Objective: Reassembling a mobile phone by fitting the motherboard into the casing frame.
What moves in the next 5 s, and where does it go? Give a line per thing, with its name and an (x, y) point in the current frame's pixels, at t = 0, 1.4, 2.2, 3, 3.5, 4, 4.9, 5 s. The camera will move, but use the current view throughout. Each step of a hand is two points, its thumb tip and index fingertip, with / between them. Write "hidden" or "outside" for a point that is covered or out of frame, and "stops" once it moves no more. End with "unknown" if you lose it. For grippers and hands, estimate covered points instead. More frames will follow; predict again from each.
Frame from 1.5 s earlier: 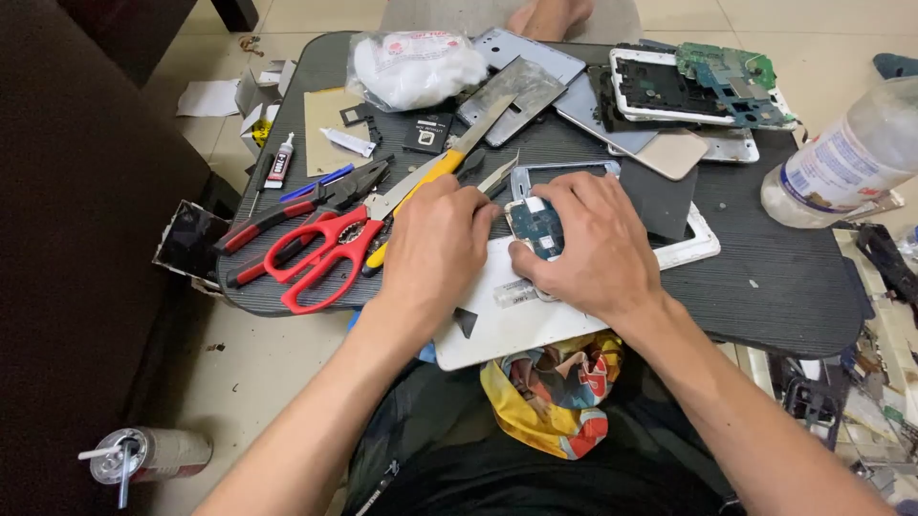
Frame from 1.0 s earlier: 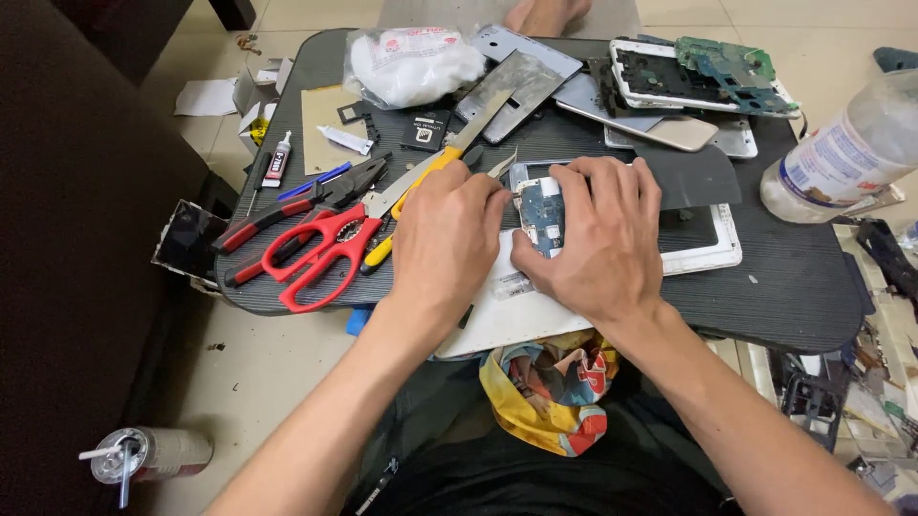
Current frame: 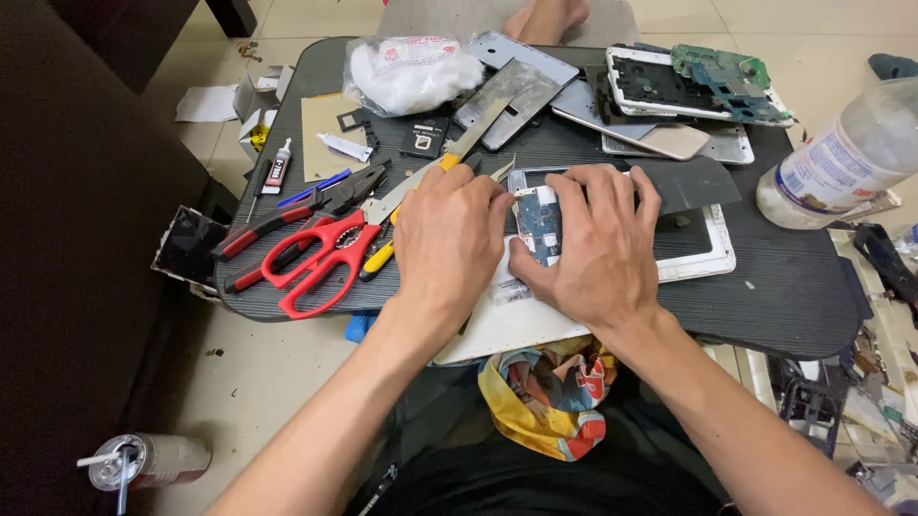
white phone frame with blue motherboard: (617, 234) (616, 235) (616, 236) (612, 239) (614, 236) (611, 236) (583, 231) (584, 230)
thin metal pry tool: (514, 196) (501, 200) hidden (509, 200) (509, 203) (509, 200) (492, 212) (492, 214)
left hand: (506, 194)/(495, 199) (485, 193)/(483, 204) (522, 193)/(513, 184) (491, 190)/(486, 197) (496, 197)/(486, 205) (498, 189)/(496, 191) (476, 209)/(488, 204) (477, 210)/(487, 204)
right hand: (513, 238)/(550, 181) (509, 238)/(548, 182) (518, 247)/(542, 195) (509, 240)/(544, 194) (511, 244)/(544, 196) (514, 245)/(541, 196) (501, 268)/(516, 207) (502, 271)/(510, 211)

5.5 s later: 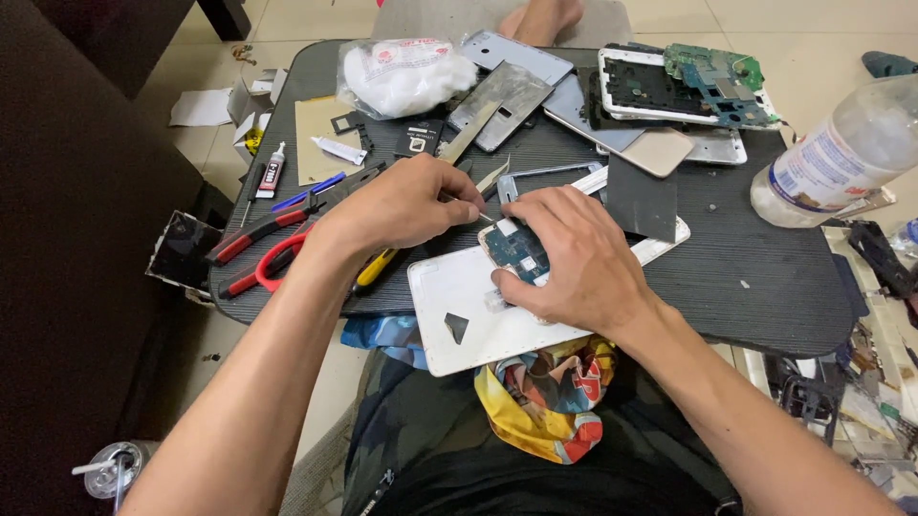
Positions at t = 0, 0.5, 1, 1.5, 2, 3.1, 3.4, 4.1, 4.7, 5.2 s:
left hand: (470, 212)/(478, 209) (467, 203)/(478, 207) (458, 225)/(464, 221) (467, 227)/(452, 235) (462, 223)/(450, 232) (481, 215)/(468, 223) (483, 218)/(469, 232) (471, 213)/(469, 227) (482, 220)/(469, 208) (483, 221)/(471, 224)
right hand: (496, 272)/(506, 210) (494, 266)/(506, 210) (510, 297)/(519, 196) (478, 266)/(525, 190) (477, 268)/(524, 191) (487, 259)/(534, 186) (483, 255)/(537, 186) (475, 249)/(535, 187) (503, 255)/(535, 188) (484, 253)/(539, 185)

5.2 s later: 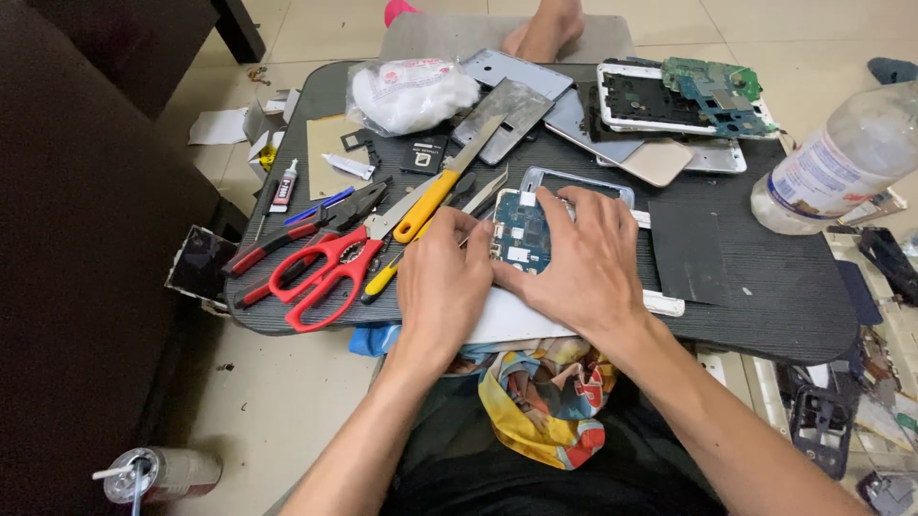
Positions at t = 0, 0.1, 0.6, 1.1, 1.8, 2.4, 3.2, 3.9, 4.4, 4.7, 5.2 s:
white phone frame with blue motherboard: (582, 249) (583, 248) (603, 238) (592, 241) (589, 239) (593, 235) (595, 238) (596, 240) stops
thin metal pry tool: hidden hidden (484, 215) (482, 219) (483, 220) (484, 224) (488, 225) (494, 224) (494, 222) (461, 215) (469, 201)
left hand: (486, 229)/(475, 233) (483, 228)/(474, 230) (474, 230)/(476, 213) (465, 228)/(472, 217) (469, 230)/(469, 216) (467, 229)/(466, 224) (473, 232)/(467, 236) (491, 231)/(464, 229) (490, 227)/(463, 230) (458, 219)/(444, 209) (447, 177)/(439, 175)
right hand: (489, 261)/(542, 194) (485, 259)/(541, 193) (500, 251)/(551, 178) (499, 258)/(544, 192) (608, 231)/(679, 197) (493, 293)/(532, 189) (506, 286)/(537, 187) (505, 287)/(539, 189) (504, 281)/(545, 190) (507, 263)/(541, 195) (538, 225)/(538, 194)

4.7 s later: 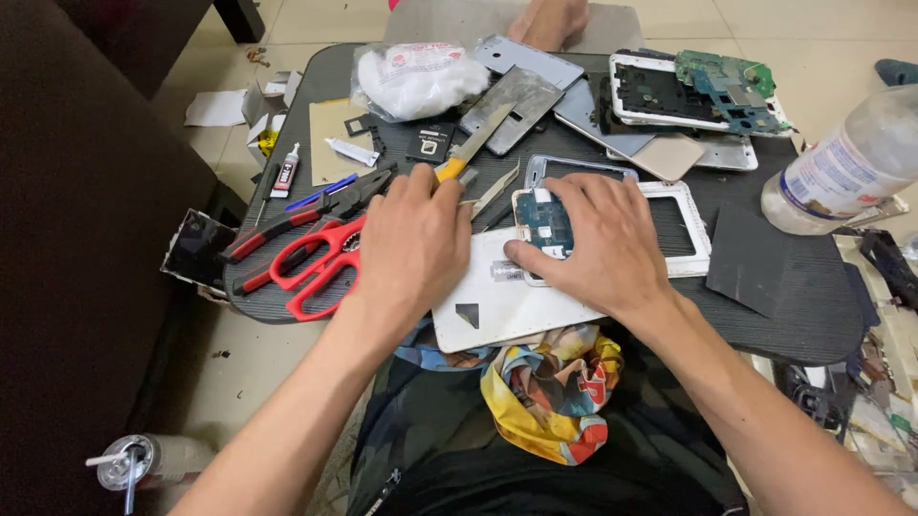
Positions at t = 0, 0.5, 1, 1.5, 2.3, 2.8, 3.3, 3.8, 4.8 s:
thin metal pry tool: (468, 204) (476, 189) (504, 171) (495, 191) (504, 222) (502, 217) stops
left hand: (464, 207)/(450, 197) (454, 164)/(446, 162) (494, 180)/(492, 176) (491, 211)/(488, 193) (489, 227)/(473, 232) (487, 223)/(477, 219) (488, 224)/(478, 225) (490, 218)/(481, 218) (498, 219)/(483, 221)
right hand: (512, 253)/(549, 185) (545, 216)/(545, 184) (549, 216)/(546, 186) (547, 218)/(546, 184) (549, 217)/(544, 188) (548, 219)/(543, 185) (548, 220)/(542, 187) (547, 219)/(543, 191) (541, 226)/(536, 193)

